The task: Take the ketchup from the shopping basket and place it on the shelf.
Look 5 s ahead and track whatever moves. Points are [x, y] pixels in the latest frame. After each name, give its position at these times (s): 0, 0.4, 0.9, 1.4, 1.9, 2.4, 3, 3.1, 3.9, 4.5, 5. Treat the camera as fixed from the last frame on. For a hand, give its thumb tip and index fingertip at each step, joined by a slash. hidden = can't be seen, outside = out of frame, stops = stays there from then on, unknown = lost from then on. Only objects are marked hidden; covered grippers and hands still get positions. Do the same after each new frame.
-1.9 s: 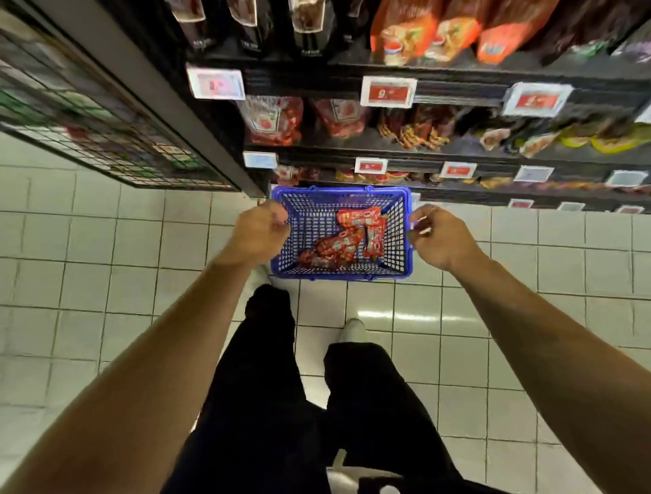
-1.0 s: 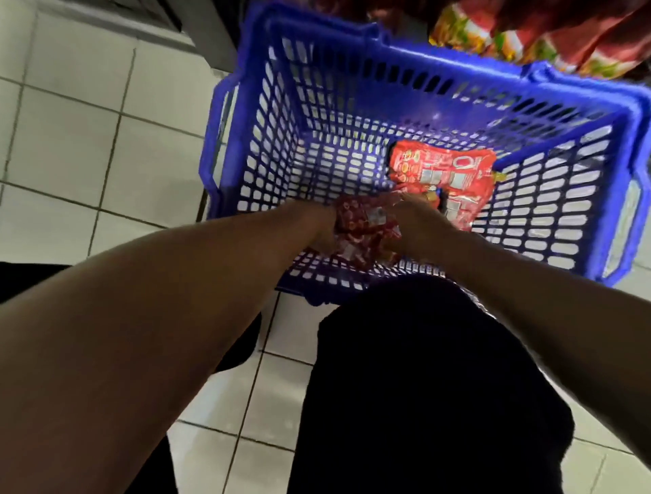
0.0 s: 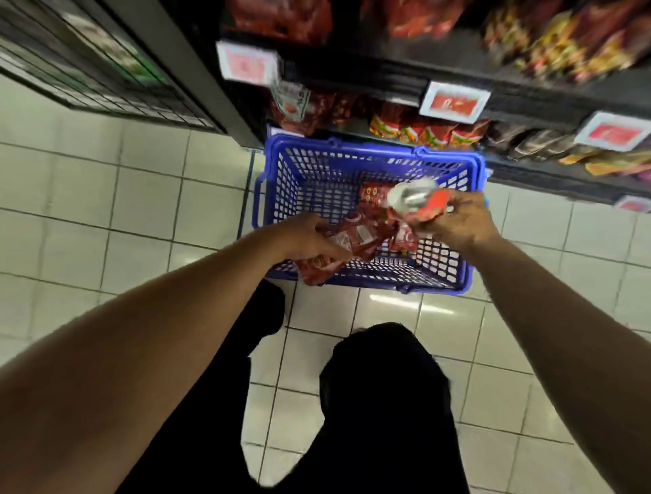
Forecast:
red Heinz ketchup pouch: [344, 244] [448, 249] hidden hidden hidden hidden hidden hidden hidden hidden hidden
left hand: [354, 258]/[338, 244] [524, 325]/[517, 249] unknown
right hand: [415, 228]/[416, 212] outside unknown

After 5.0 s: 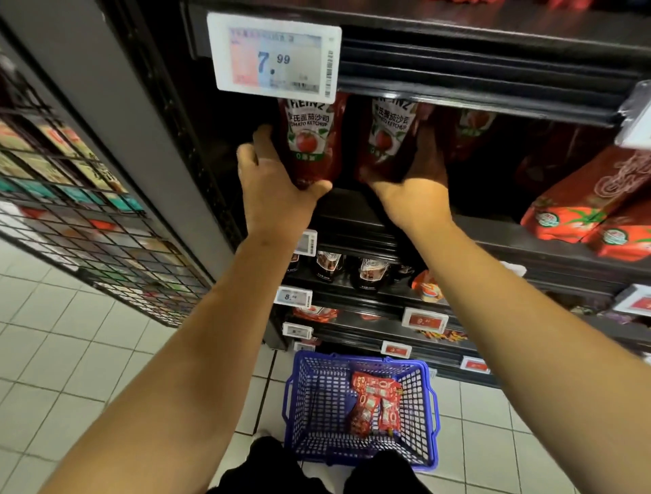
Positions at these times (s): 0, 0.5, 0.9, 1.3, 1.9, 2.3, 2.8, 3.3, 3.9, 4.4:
red Heinz ketchup pouch: [310, 138] [307, 142] [300, 131] [304, 125] stops
red Heinz ketchup pouch: [387, 138] [358, 142] [356, 131] [362, 127] stops
red Heinz ketchup pouch: [364, 414] [364, 414] [364, 414] [364, 414] [364, 414] [364, 414] [366, 404] [359, 419] [387, 431] outside
red Heinz ketchup pouch: [375, 386] [375, 386] [375, 386] [375, 386] [375, 386] [375, 386] [369, 385] [378, 400] [430, 486] outside
left hand: [329, 185]/[271, 130] [316, 162]/[275, 118] [316, 159]/[277, 124] [289, 180]/[276, 164] [328, 396]/[328, 387] [354, 441]/[349, 432] [377, 436]/[357, 402] [360, 426]/[356, 425] [388, 436]/[394, 434] outside
right hand: [362, 169]/[408, 135] [342, 156]/[373, 138] [347, 159]/[379, 145] [401, 191]/[415, 180] [446, 410]/[448, 407] [401, 435]/[404, 429] [380, 407]/[385, 378] [374, 409]/[383, 401] [447, 450]/outside outside

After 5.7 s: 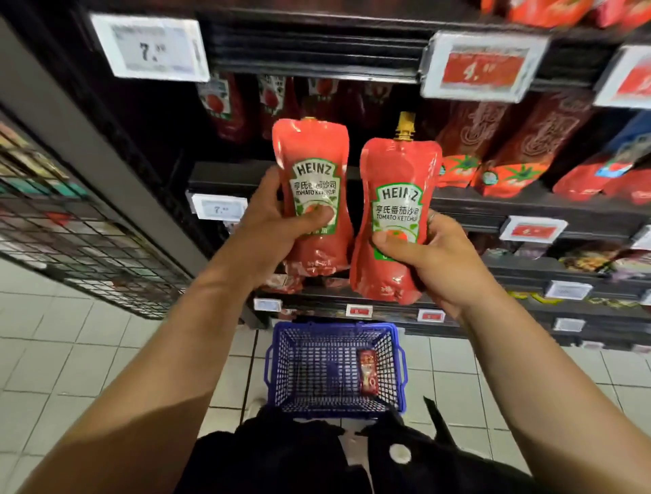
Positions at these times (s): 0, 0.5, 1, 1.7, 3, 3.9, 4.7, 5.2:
red Heinz ketchup pouch: [313, 197] [331, 128] [331, 116] [321, 110] stops
red Heinz ketchup pouch: [395, 219] [406, 201] [383, 145] [379, 117] [375, 113] stops
left hand: [334, 213]/[315, 172] [337, 138]/[324, 150] [317, 147]/[300, 166] [304, 148]/[296, 137] [282, 128]/[205, 113] [271, 232]/[274, 225] [328, 393]/[329, 389] [343, 380]/[343, 381]
right hand: [377, 240]/[376, 221] [390, 204]/[386, 197] [373, 134]/[377, 150] [365, 116]/[383, 104] [316, 139]/[401, 123] [382, 288]/[391, 279] [367, 387]/[371, 383] [365, 353]/[364, 346]

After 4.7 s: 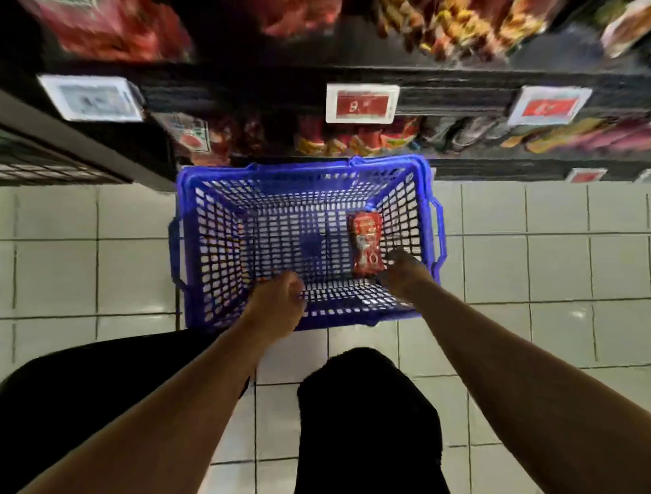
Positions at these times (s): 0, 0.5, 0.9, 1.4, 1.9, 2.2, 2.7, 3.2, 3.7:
red Heinz ketchup pouch: [366, 242] [357, 246] [348, 255] [305, 295] hidden hidden hidden hidden hidden
left hand: [299, 294]/[301, 287] [327, 262]/[328, 263] unknown
right hand: [373, 276]/[379, 268] [362, 219]/[360, 209] unknown

